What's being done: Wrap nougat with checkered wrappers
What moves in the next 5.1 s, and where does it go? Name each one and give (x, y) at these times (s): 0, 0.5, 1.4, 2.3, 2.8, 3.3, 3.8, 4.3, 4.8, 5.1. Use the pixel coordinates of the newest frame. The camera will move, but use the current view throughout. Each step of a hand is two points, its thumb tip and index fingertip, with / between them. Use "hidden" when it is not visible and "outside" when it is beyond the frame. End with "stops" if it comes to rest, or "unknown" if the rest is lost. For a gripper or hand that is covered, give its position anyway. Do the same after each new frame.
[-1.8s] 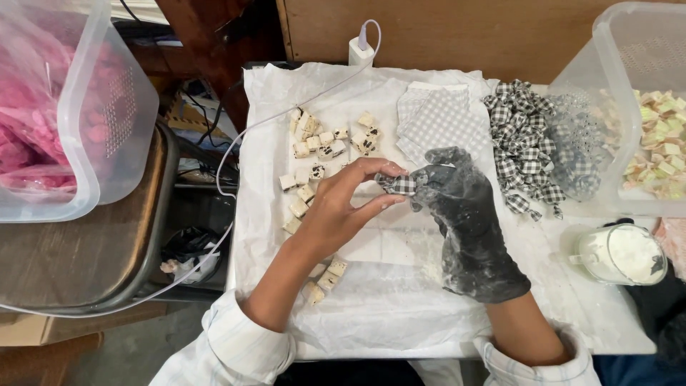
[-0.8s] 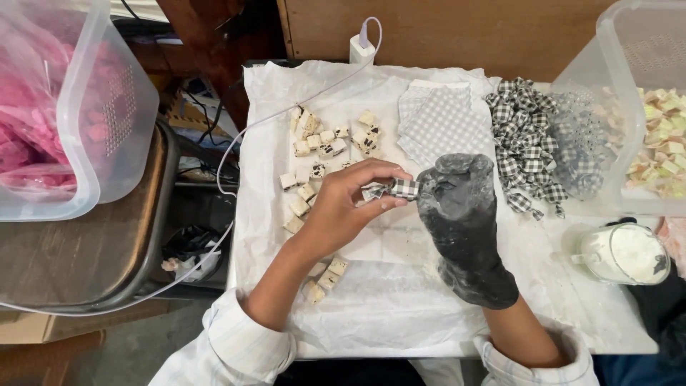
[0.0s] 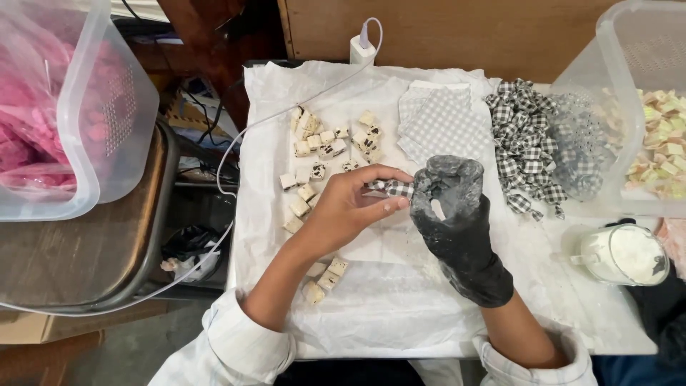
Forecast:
nougat in checkered wrapper: (397, 189) (418, 176) (390, 178) (395, 179) (404, 200) (423, 186) (408, 193) (407, 163) hidden hidden
left hand: (408, 208)/(410, 179) (403, 192)/(401, 166) (398, 193)/(400, 163) (402, 192)/(402, 174) (400, 197)/(412, 195) (414, 210)/(411, 162) (406, 202)/(413, 181) (401, 196)/(398, 138) (352, 151)/(356, 129) (349, 153)/(360, 139)
right hand: (429, 200)/(442, 184) (439, 189)/(454, 181) (413, 178)/(423, 170) (412, 192)/(428, 180) (448, 178)/(465, 168) (462, 179)/(470, 178) (422, 192)/(433, 167) (426, 174)/(419, 153) (473, 143)/(482, 113) (419, 166)/(437, 124)

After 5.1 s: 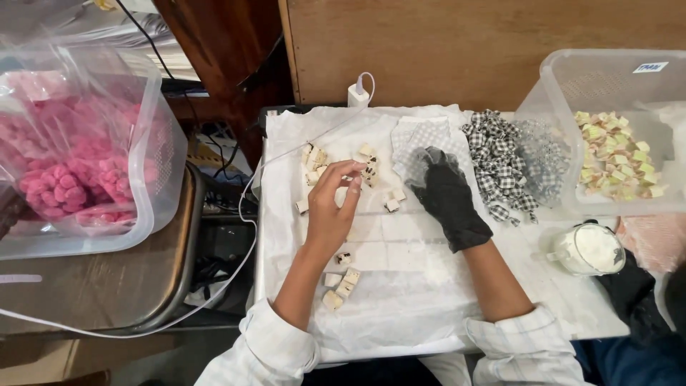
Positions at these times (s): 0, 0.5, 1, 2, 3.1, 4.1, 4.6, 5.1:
checkered wrapper sheet: hidden (426, 155) (425, 144) (380, 184) (372, 180) (368, 163) (362, 153) (364, 157)
checkered wrapper sheet: (424, 146) (429, 154) (429, 142) (383, 181) (374, 180) (398, 163) (452, 164) (452, 164)
left hand: (357, 179)/(365, 168) (361, 184)/(373, 175) (369, 188)/(381, 183) (369, 182)/(369, 177) (370, 183)/(372, 180) (356, 180)/(356, 181) (356, 177)/(358, 176) (345, 171)/(321, 151)
right hand: (411, 187)/(423, 151) (433, 169)/(436, 163) (447, 141)/(459, 130) (376, 185)/(387, 178) (373, 185)/(383, 179) (411, 164)/(420, 156) (438, 151)/(468, 130) (389, 195)/(400, 154)

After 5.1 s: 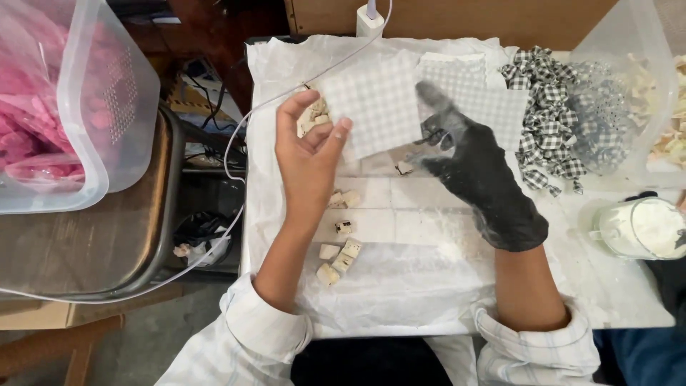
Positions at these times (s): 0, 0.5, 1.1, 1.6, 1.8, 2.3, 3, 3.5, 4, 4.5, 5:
checkered wrapper sheet: (372, 106) (380, 122) stops
speckled nougat cube: (403, 167) (403, 167) (403, 167) (381, 172) (378, 174) (384, 180) (391, 186) (382, 192) (382, 192) (425, 204) (410, 186)
right hand: (402, 157)/(420, 103) (420, 179)/(425, 137) (382, 181)/(398, 169) (378, 173)/(400, 164) (378, 174)/(399, 162) (383, 167)/(404, 155) (384, 188)/(397, 148) (376, 196)/(369, 168) (379, 209)/(375, 175) (430, 196)/(429, 162) (426, 195)/(419, 153)

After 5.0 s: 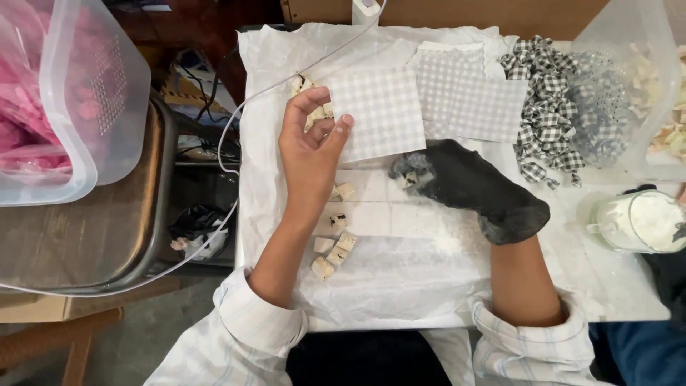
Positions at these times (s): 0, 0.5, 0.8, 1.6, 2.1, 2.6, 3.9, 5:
checkered wrapper sheet: (377, 114) (376, 113) (377, 114) (371, 102) (368, 105) (395, 118) (384, 128) (391, 119)
speckled nougat cube: (408, 179) (413, 165) (392, 169) (417, 149) (432, 126) (401, 133) (390, 132) (395, 138)
left hand: (344, 119)/(322, 93) (344, 119)/(322, 92) (346, 119)/(324, 93) (337, 116)/(315, 91) (347, 119)/(311, 85) (365, 133)/(375, 159) (349, 142)/(375, 131) (371, 144)/(372, 118)
right hand: (424, 188)/(418, 145) (400, 176)/(406, 130) (389, 183)/(393, 142) (402, 153)/(408, 131) (429, 140)/(449, 109) (405, 134)/(422, 128) (388, 139)/(407, 126) (386, 144)/(406, 131)

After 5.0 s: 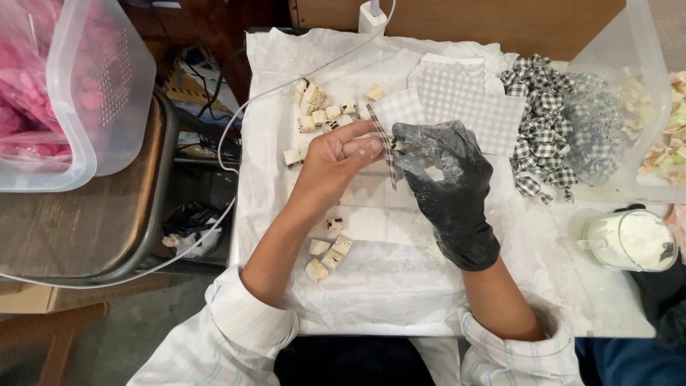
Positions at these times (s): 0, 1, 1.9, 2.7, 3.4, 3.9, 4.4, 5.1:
checkered wrapper sheet: (394, 127) (386, 123) (390, 120) (400, 128) (382, 123) (380, 118) (373, 129) (389, 148)
speckled nougat cube: (398, 145) (385, 136) (383, 144) (394, 136) hidden hidden hidden hidden
left hand: (374, 150)/(376, 125) (373, 139)/(357, 106) (381, 143)/(353, 104) (379, 142)/(361, 109) (375, 143)/(358, 118) (377, 140)/(361, 107) (381, 150)/(364, 114) (401, 162)/(393, 131)
right hand: (389, 150)/(409, 138) (378, 151)/(406, 125) (378, 160)/(395, 146) (399, 129)/(421, 111) (395, 156)/(413, 135) (370, 147)/(393, 116) (362, 158)/(377, 129) (386, 153)/(405, 132)

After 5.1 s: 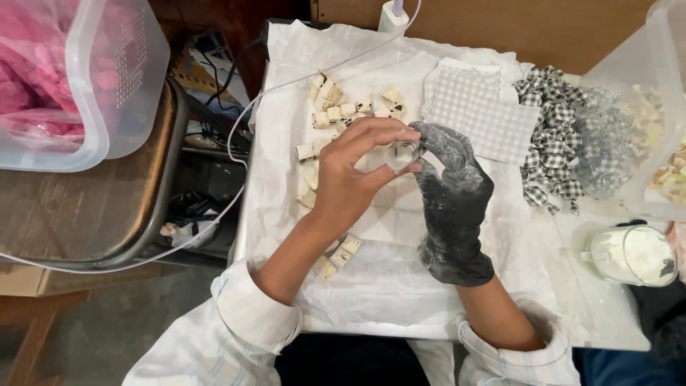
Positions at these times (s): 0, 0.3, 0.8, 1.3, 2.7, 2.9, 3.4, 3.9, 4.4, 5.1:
checkered wrapper sheet: (407, 150) (416, 161) (422, 159) (416, 148) (392, 146) (405, 144) (394, 157) (408, 159) (415, 166) (410, 170)
left hand: (420, 164)/(416, 133) (418, 165)/(421, 140) (422, 173)/(432, 138) (408, 162)/(413, 136) (412, 158)/(411, 143) (410, 155)/(409, 143) (415, 169)/(418, 155) (417, 171)/(422, 159) (414, 178)/(419, 169) (421, 180)/(431, 154)
right hand: (402, 154)/(422, 135) (412, 155)/(425, 141) (421, 151)/(437, 140) (407, 153)/(445, 127) (409, 151)/(425, 136) (421, 154)/(442, 124) (418, 170)/(435, 153) (421, 167)/(437, 151) (434, 172)/(427, 161) (435, 172)/(434, 164)

